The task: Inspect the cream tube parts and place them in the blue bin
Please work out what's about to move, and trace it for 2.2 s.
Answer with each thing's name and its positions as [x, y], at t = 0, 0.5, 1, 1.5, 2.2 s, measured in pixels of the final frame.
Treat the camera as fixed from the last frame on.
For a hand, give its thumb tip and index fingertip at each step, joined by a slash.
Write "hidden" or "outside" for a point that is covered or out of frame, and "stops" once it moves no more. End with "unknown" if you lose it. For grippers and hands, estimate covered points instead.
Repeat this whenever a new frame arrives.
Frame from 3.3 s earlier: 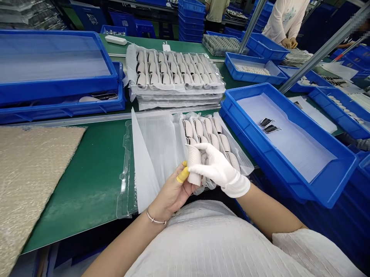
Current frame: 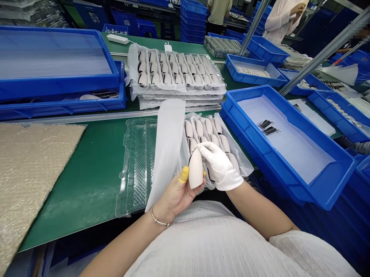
right hand: [199, 147]/[198, 147] [190, 185]/[195, 141] [194, 176]/[195, 145] [190, 186]/[192, 148] [201, 150]/[196, 151]

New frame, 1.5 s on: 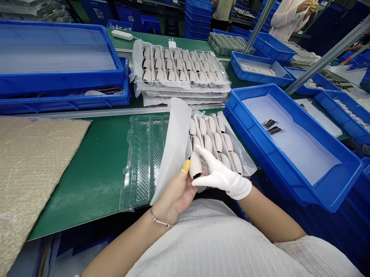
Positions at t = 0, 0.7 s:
right hand: [193, 183]/[195, 145] [205, 147]/[199, 148]

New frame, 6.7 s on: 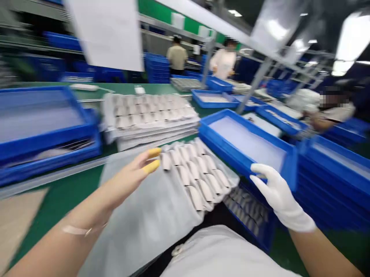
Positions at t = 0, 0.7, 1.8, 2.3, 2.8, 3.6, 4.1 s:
blue bin with white liner: [249, 146] [254, 141] [302, 138] [292, 119] outside outside outside
left hand: [162, 161]/[162, 151] [259, 194]/[266, 183] [240, 133]/[246, 143] [275, 135]/[276, 134] [342, 149]/[325, 147] unknown
right hand: [257, 178]/[256, 170] [291, 179]/[295, 184] outside [365, 184]/[326, 180] outside outside outside

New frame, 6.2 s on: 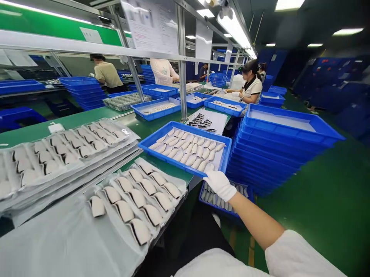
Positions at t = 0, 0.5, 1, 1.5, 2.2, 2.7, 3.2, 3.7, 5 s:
cream tube part: hidden hidden [214, 165] [164, 227] [161, 245] [159, 246] [159, 249] [161, 246] [158, 249]
blue bin of cream parts: [186, 148] [187, 156] stops

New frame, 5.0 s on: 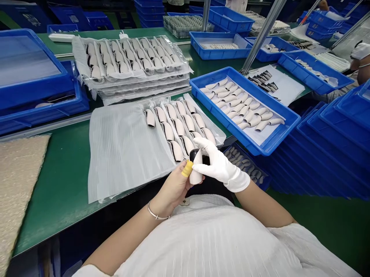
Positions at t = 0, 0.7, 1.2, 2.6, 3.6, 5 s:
cream tube part: [196, 166] [195, 172] [196, 165] [200, 166] [177, 162] [156, 139]
left hand: [195, 159]/[198, 167] [193, 157]/[197, 161] [192, 161]/[201, 167] [198, 165]/[200, 166] [179, 164]/[173, 158] [160, 164]/[163, 161]
right hand: [193, 168]/[193, 140] [193, 179]/[187, 156] [196, 188]/[193, 155] [198, 159]/[202, 153] [171, 146]/[175, 150] [151, 131]/[151, 129]

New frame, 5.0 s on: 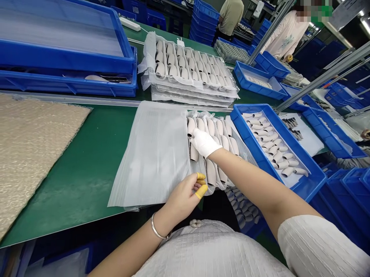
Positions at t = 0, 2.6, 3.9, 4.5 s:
cream tube part: hidden hidden [285, 167] [251, 199]
left hand: [205, 186]/[206, 183] [207, 182]/[208, 180] [240, 203]/[228, 196] [245, 202]/[238, 190]
right hand: [191, 141]/[192, 139] [197, 118]/[196, 116] [293, 151]/[289, 154] [260, 184]/[259, 188]

